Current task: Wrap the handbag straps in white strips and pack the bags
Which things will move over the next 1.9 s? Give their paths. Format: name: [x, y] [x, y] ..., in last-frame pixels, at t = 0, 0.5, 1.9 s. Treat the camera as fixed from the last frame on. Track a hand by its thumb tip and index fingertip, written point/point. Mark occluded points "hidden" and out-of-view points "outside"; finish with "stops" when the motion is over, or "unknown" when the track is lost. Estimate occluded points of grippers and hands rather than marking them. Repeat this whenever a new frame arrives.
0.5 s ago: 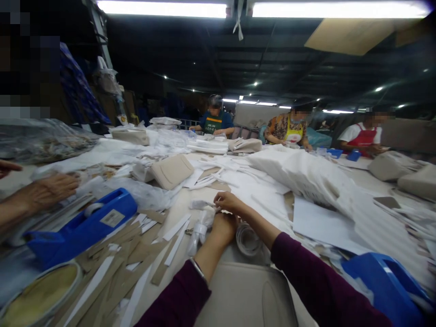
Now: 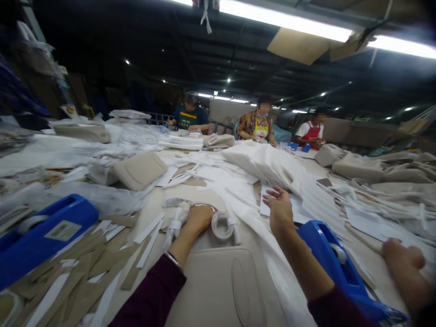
translucent white plastic bag: [286, 289] [286, 289] [309, 304]
right hand: [265, 196]/[271, 188] [230, 239]/[236, 222] [277, 245]/[270, 243]

